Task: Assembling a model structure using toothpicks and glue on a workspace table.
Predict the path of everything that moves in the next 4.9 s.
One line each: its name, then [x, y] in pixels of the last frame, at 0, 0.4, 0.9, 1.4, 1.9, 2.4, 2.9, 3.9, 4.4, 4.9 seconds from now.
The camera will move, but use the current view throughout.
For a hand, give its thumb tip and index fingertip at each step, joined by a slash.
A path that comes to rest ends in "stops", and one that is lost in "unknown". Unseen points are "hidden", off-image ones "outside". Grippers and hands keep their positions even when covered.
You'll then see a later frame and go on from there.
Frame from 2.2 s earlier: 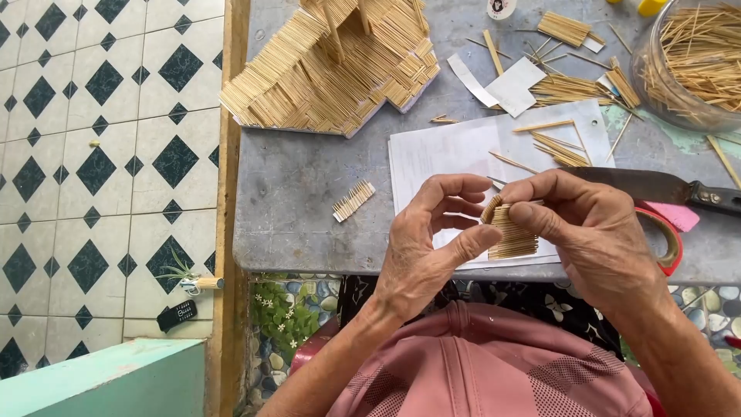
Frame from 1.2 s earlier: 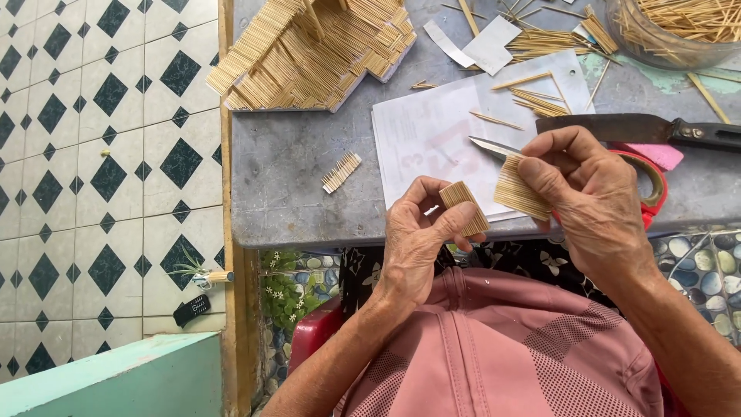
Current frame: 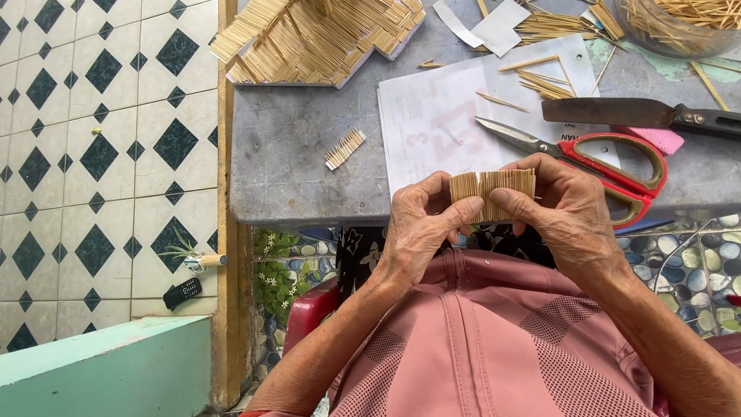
wide toothpick panel: [507, 191] [506, 190] [508, 186] [505, 190] [509, 190] [506, 192] [500, 179] [493, 185] [481, 207] [479, 213]
narrow toothpick panel: [465, 195] [465, 195] [461, 192] [465, 196] [466, 196] [462, 196] [452, 185] hidden hidden hidden
left hand: [479, 200]/[476, 200] [477, 201]/[476, 198] [473, 199]/[475, 195] [476, 202]/[481, 197] [477, 202]/[478, 201] [476, 202]/[474, 199] [473, 194]/[461, 194] [471, 184]/[465, 195] [490, 223]/[486, 197] [505, 223]/[476, 231]
right hand: [495, 193]/[503, 189] [495, 191]/[503, 187] [499, 189]/[505, 192] [497, 194]/[503, 200] [496, 196]/[503, 199] [492, 197]/[501, 201] [478, 204]/[480, 197] [501, 205]/[502, 209] [505, 210]/[512, 207] [501, 218]/[496, 210]

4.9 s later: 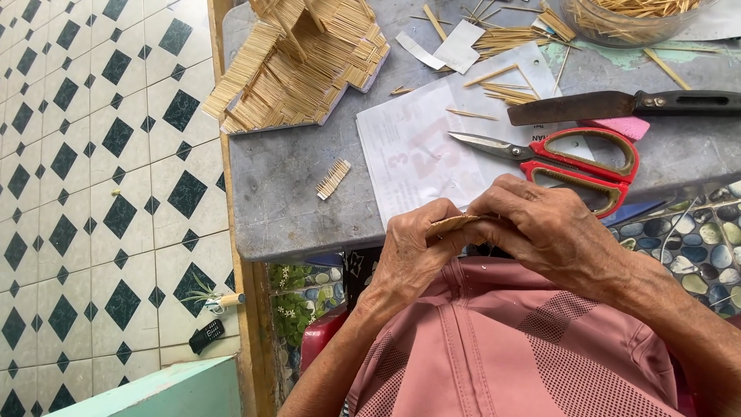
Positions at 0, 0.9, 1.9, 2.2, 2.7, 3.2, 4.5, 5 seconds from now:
wide toothpick panel: [454, 225] [435, 218] [447, 231] [448, 231] [440, 226] [442, 229] [444, 238] [444, 239]
narrow toothpick panel: hidden [493, 217] [495, 233] [495, 233] [497, 222] [496, 207] [521, 215] [523, 215]
left hand: [478, 231]/[454, 242] [460, 224]/[450, 221] [469, 237]/[455, 240] [470, 237]/[457, 240] [460, 232]/[448, 233] [464, 230]/[456, 235] [463, 236]/[455, 240] [462, 238]/[456, 239]
right hand: [474, 227]/[469, 220] [491, 207]/[478, 198] [489, 224]/[484, 223] [490, 225]/[484, 226] [495, 195]/[495, 200] [476, 220]/[469, 198] [480, 229]/[483, 220] [479, 231]/[488, 224]

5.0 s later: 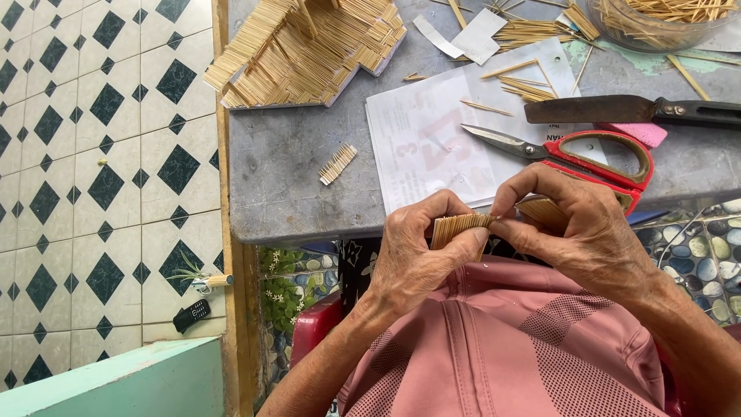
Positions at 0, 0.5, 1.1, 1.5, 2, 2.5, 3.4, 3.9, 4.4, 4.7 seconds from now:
wide toothpick panel: [460, 233] [461, 238] [460, 237] [450, 223] [432, 209] [415, 200] [436, 214] [440, 217] stops
narrow toothpick panel: [542, 213] [539, 215] [539, 213] [537, 217] [533, 206] [552, 172] [525, 187] [526, 192] stops
single toothpick: hidden hidden hidden [483, 237] [476, 217] [488, 171] hidden hidden hidden hidden
left hand: [479, 233]/[472, 233] [479, 241]/[472, 241] [478, 239]/[469, 237] [468, 225]/[460, 235] [452, 199]/[442, 209] [430, 188]/[421, 195] [455, 208]/[447, 212] [462, 210]/[453, 216] [462, 219]/[455, 222] [462, 221]/[454, 223]
right hand: [494, 227]/[504, 220] [496, 231]/[506, 219] [496, 229]/[502, 224] [497, 234]/[502, 230] [498, 215]/[501, 213] [519, 166]/[524, 168] [473, 196]/[482, 196] [477, 201]/[488, 197] [483, 205]/[488, 201] [483, 209]/[492, 205]

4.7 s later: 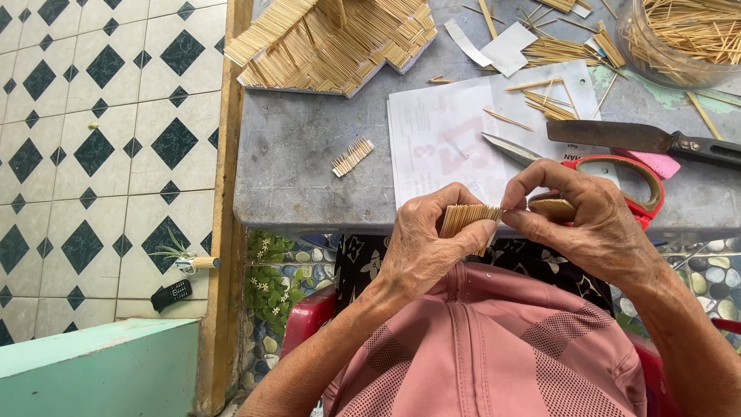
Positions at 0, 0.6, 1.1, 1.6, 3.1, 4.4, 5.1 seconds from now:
left hand: [489, 225]/[481, 227] [491, 227]/[482, 229] [491, 226]/[482, 229] [488, 226]/[482, 226] [480, 214]/[472, 220] [480, 209]/[471, 212] [479, 210]/[473, 214]
right hand: [507, 217]/[516, 213] [504, 216]/[512, 213] [506, 219]/[514, 212] [505, 216]/[509, 214] [493, 199]/[495, 202] [493, 205]/[498, 205] [492, 207]/[500, 207]

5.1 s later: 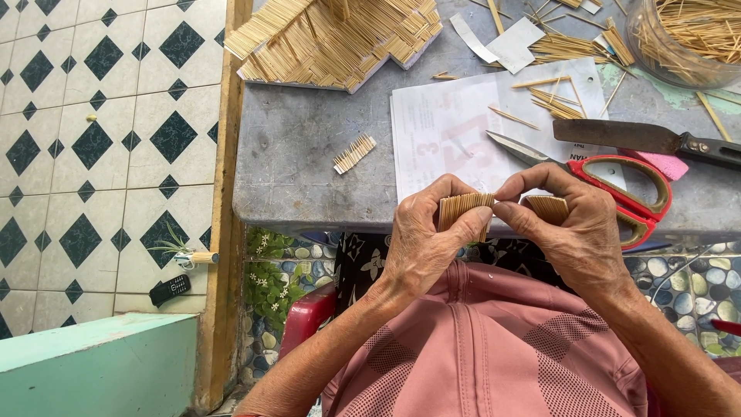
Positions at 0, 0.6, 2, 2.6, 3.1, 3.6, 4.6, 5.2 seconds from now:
wide toothpick panel: [465, 214] [464, 213] [462, 210] [462, 211] [462, 210] [456, 208] [457, 226] [450, 261]
narrow toothpick panel: [546, 208] [545, 208] [537, 211] [535, 211] [538, 210] [544, 207] [435, 385] [637, 250]
left hand: [486, 210]/[479, 214] [487, 208]/[479, 210] [482, 206]/[476, 208] [482, 206]/[476, 208] [484, 205]/[478, 208] [477, 203]/[470, 208] [487, 222]/[474, 225] [486, 259]/[462, 255]
right hand: [498, 206]/[506, 207] [498, 205]/[507, 202] [495, 208]/[499, 206] [495, 208]/[501, 207] [497, 205]/[500, 195] [502, 198]/[506, 201] outside/[428, 413] [545, 245]/[554, 231]

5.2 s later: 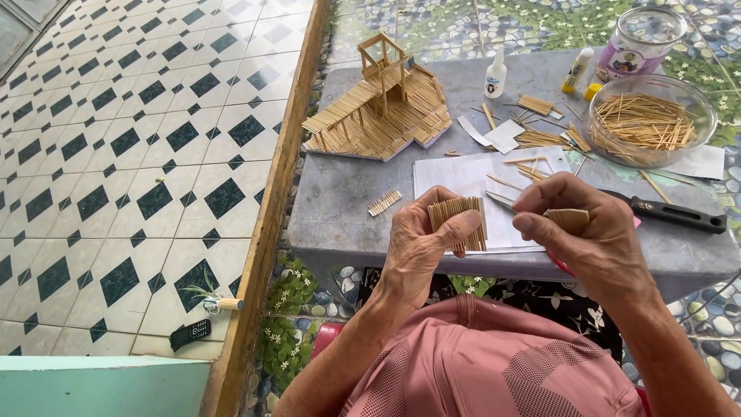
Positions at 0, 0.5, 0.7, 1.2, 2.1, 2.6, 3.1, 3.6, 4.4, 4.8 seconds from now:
wide toothpick panel: [457, 222] [473, 235] [477, 239] [479, 241] [481, 239] [479, 237] [480, 237] [479, 235] [447, 211] [460, 217]
narrow toothpick panel: [567, 220] [569, 230] [563, 232] [564, 232] [559, 229] [558, 226] [560, 227] [560, 227] [577, 208] [569, 167]
left hand: [478, 217]/[465, 221] [496, 232]/[484, 233] [501, 238]/[491, 239] [500, 241]/[495, 240] [501, 241]/[495, 240] [500, 238]/[494, 237] [499, 239]/[496, 238] [499, 240]/[496, 240] [468, 206]/[460, 208] [473, 210]/[467, 211]
right hand: [515, 220]/[521, 216] [509, 237]/[522, 229] [506, 244]/[520, 233] [507, 247]/[520, 234] [506, 245]/[521, 232] [510, 239]/[523, 220] [509, 239]/[521, 230] [510, 235]/[519, 226] [530, 220]/[537, 213] [551, 173]/[548, 159]

